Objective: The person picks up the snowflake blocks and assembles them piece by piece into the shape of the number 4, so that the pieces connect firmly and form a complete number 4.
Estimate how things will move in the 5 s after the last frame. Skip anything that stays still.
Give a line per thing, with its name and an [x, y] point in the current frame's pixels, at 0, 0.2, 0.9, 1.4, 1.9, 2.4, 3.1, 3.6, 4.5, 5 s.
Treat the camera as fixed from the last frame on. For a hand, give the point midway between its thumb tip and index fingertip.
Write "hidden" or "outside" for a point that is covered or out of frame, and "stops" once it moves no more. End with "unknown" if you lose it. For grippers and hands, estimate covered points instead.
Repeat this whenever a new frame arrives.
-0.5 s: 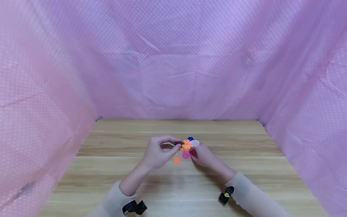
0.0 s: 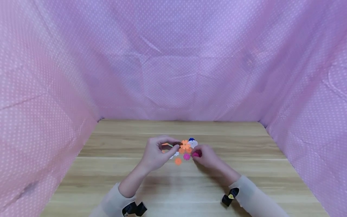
pink snowflake block: [196, 155] [199, 151] [199, 141] [199, 139] [198, 140] [198, 142] [199, 145] [199, 147] [200, 146] [200, 142]
right hand: [191, 158] [193, 155] [195, 142] [198, 138] [197, 139] [196, 141] [197, 144] [196, 145] [197, 143] [198, 138]

